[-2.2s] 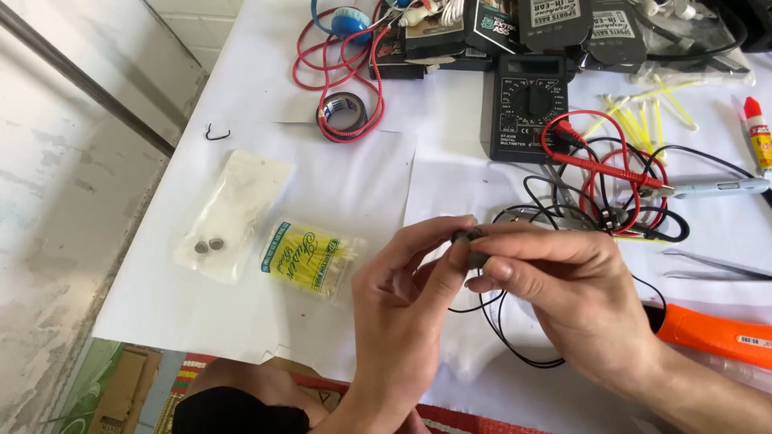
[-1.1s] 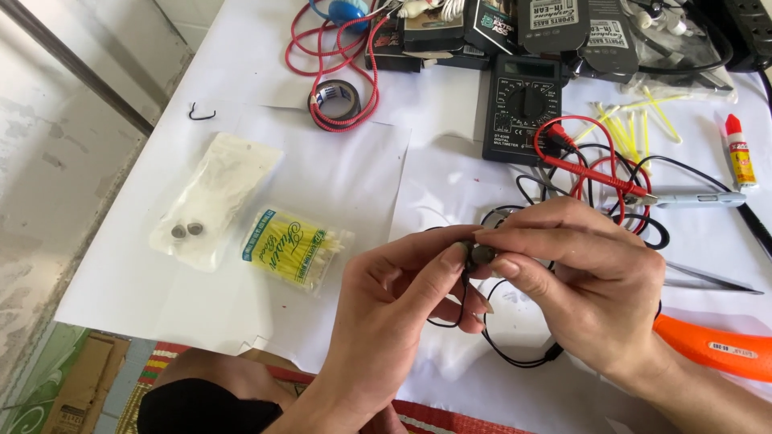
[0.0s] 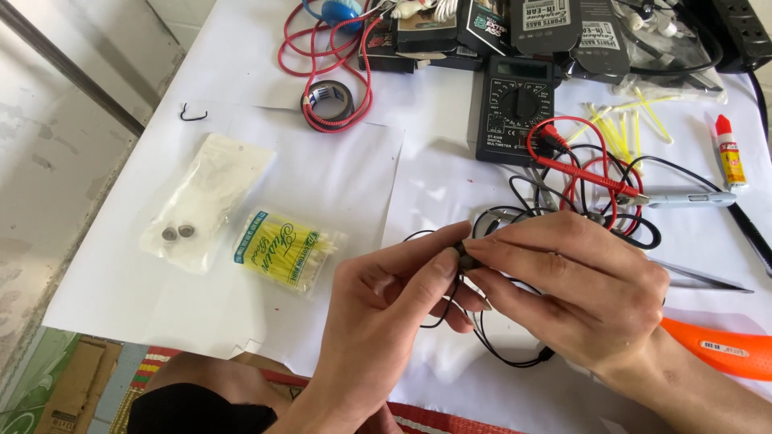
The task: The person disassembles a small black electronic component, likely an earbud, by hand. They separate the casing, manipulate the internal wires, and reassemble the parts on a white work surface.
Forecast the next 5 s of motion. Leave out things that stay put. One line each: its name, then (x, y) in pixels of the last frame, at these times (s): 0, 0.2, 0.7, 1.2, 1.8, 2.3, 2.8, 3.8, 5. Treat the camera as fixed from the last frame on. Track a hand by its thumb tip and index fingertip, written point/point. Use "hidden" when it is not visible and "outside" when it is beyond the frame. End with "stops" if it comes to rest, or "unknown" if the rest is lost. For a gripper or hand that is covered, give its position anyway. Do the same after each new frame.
black wired earbud: (460, 251) (461, 252) (462, 259) (464, 267) (464, 273) (466, 272) (464, 271) (472, 263) (435, 241)
gray silicone ear tip: (468, 260) (470, 264) (465, 267) (459, 270) (462, 273) (466, 272) (464, 271) (468, 267) (468, 232)
left hand: (451, 268)/(476, 234) (455, 269)/(472, 235) (458, 296)/(473, 255) (450, 286)/(468, 249) (459, 291)/(465, 250) (462, 282)/(467, 250) (459, 279)/(463, 246) (471, 287)/(477, 247) (438, 258)/(454, 211)
right hand: (480, 271)/(480, 247) (484, 278)/(483, 251) (474, 294)/(473, 261) (493, 288)/(482, 267) (482, 295)/(469, 275) (483, 290)/(471, 283) (485, 283)/(463, 281) (490, 276)/(484, 271) (494, 241)/(479, 238)

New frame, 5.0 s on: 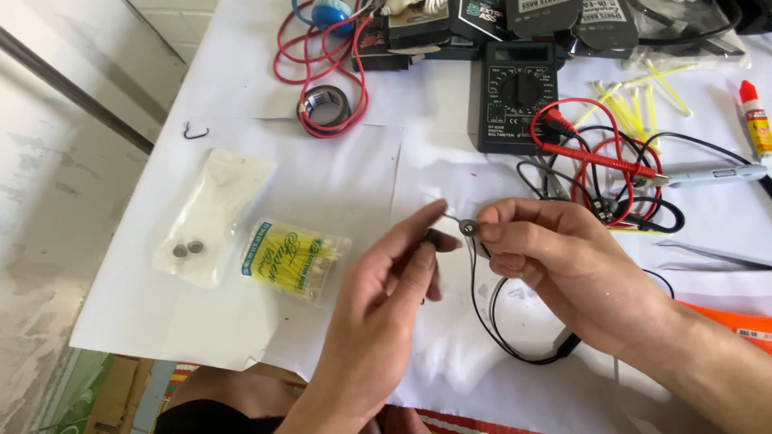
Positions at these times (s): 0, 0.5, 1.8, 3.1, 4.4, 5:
black wired earbud: (431, 239) (451, 242) (458, 241) (446, 255) (450, 251) (452, 248)
gray silicone ear tip: (468, 227) (468, 247) (469, 269) (460, 255) (449, 257) (453, 260)
left hand: (434, 257)/(449, 207) (443, 258)/(454, 227) (458, 270)/(461, 270) (431, 255)/(459, 245) (441, 258)/(452, 250) (448, 267)/(453, 268)
right hand: (496, 234)/(481, 232) (493, 253)/(478, 247) (488, 272)/(480, 271) (486, 268)/(471, 264) (479, 258)/(457, 267) (479, 266)/(456, 277)

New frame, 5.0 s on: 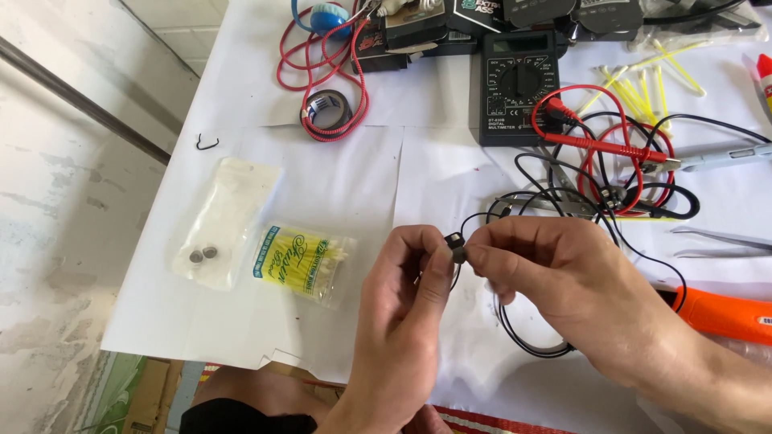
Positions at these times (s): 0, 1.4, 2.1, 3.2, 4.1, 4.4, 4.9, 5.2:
black wired earbud: (454, 242) (460, 250) (460, 249) (462, 298) (471, 345) (471, 330) (469, 319) (471, 316)
gray silicone ear tip: (460, 254) (465, 272) (481, 272) (485, 304) (503, 344) (497, 340) (494, 329) (491, 331)
left hand: (450, 261)/(456, 262) (447, 285)/(447, 271) (449, 285)/(422, 246) (480, 316)/(472, 302) (453, 335)/(442, 356) (465, 331)/(447, 344) (461, 328)/(455, 334) (462, 330)/(456, 327)
right hand: (486, 259)/(464, 272) (484, 278)/(478, 274) (502, 274)/(496, 280) (508, 312)/(502, 305) (521, 331)/(515, 334) (519, 328)/(515, 331) stops

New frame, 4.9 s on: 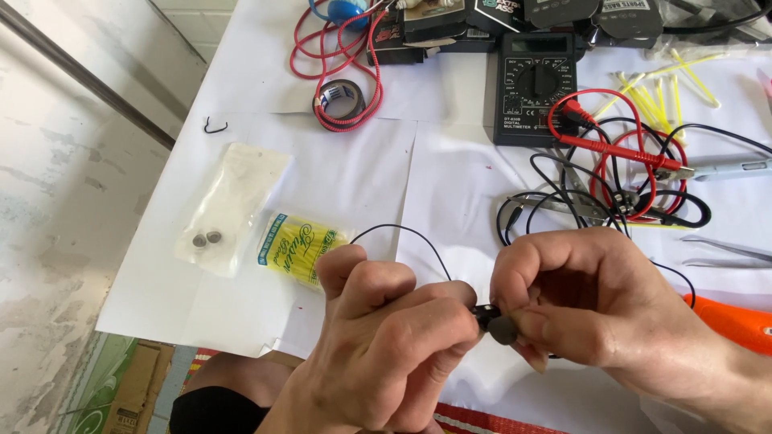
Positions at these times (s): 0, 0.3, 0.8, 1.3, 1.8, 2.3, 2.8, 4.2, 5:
black wired earbud: (485, 316) (487, 313) (490, 318) (487, 301) (483, 289) (467, 256) (479, 267) (481, 276) (487, 284)
gray silicone ear tip: (503, 329) (501, 331) (495, 320) (492, 304) (498, 290) (474, 264) (492, 258) (493, 274) hidden
left hand: (476, 325)/(471, 329) (477, 327)/(472, 322) (477, 317)/(506, 296) (476, 308)/(500, 280) (488, 303)/(506, 260) (458, 276)/(473, 243) (471, 290)/(467, 273) (461, 289)/(461, 290) (465, 295)/(469, 283)
right hand: (527, 326)/(523, 326) (528, 331)/(524, 326) (520, 317)/(514, 303) (519, 303)/(513, 289) (522, 284)/(506, 275) (485, 286)/(478, 221) (515, 264)/(500, 232) (491, 300)/(495, 253) (532, 295)/(504, 266)

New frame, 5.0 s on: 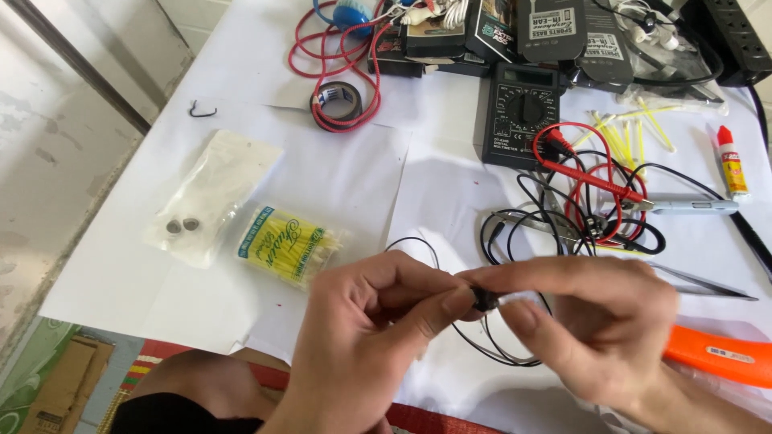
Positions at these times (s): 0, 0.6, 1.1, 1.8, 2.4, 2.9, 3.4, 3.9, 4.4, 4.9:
black wired earbud: (482, 298) (322, 181) (392, 366) outside outside outside outside outside outside outside
left hand: (462, 307)/(464, 296) (312, 224)/(337, 171) (392, 246)/(404, 217) outside outside outside outside outside outside outside
right hand: (519, 312)/(497, 283) (409, 308)/(394, 288) (460, 415)/(448, 385) outside outside outside outside outside outside outside

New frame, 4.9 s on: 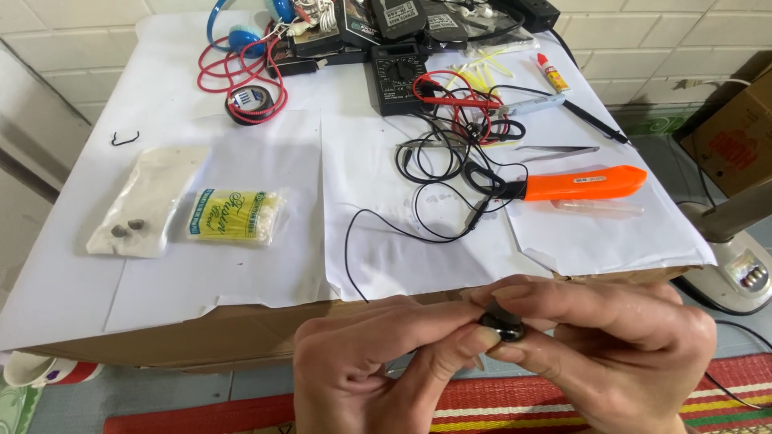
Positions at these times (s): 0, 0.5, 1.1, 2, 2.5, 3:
black wired earbud: (503, 328) (498, 333) (501, 325) (511, 337) (503, 342) (481, 329)
gray silicone ear tip: (503, 313) (496, 318) (500, 311) (521, 328) (527, 338) (494, 328)
left hand: (484, 340)/(483, 319) (484, 340)/(483, 324) (484, 342)/(481, 312) (499, 365)/(508, 327) (496, 369)/(490, 334) (463, 343)/(482, 318)
right hand: (499, 353)/(520, 302) (494, 355)/(513, 303) (481, 345)/(508, 304) (546, 359)/(546, 341) (536, 356)/(533, 327) (496, 345)/(503, 321)

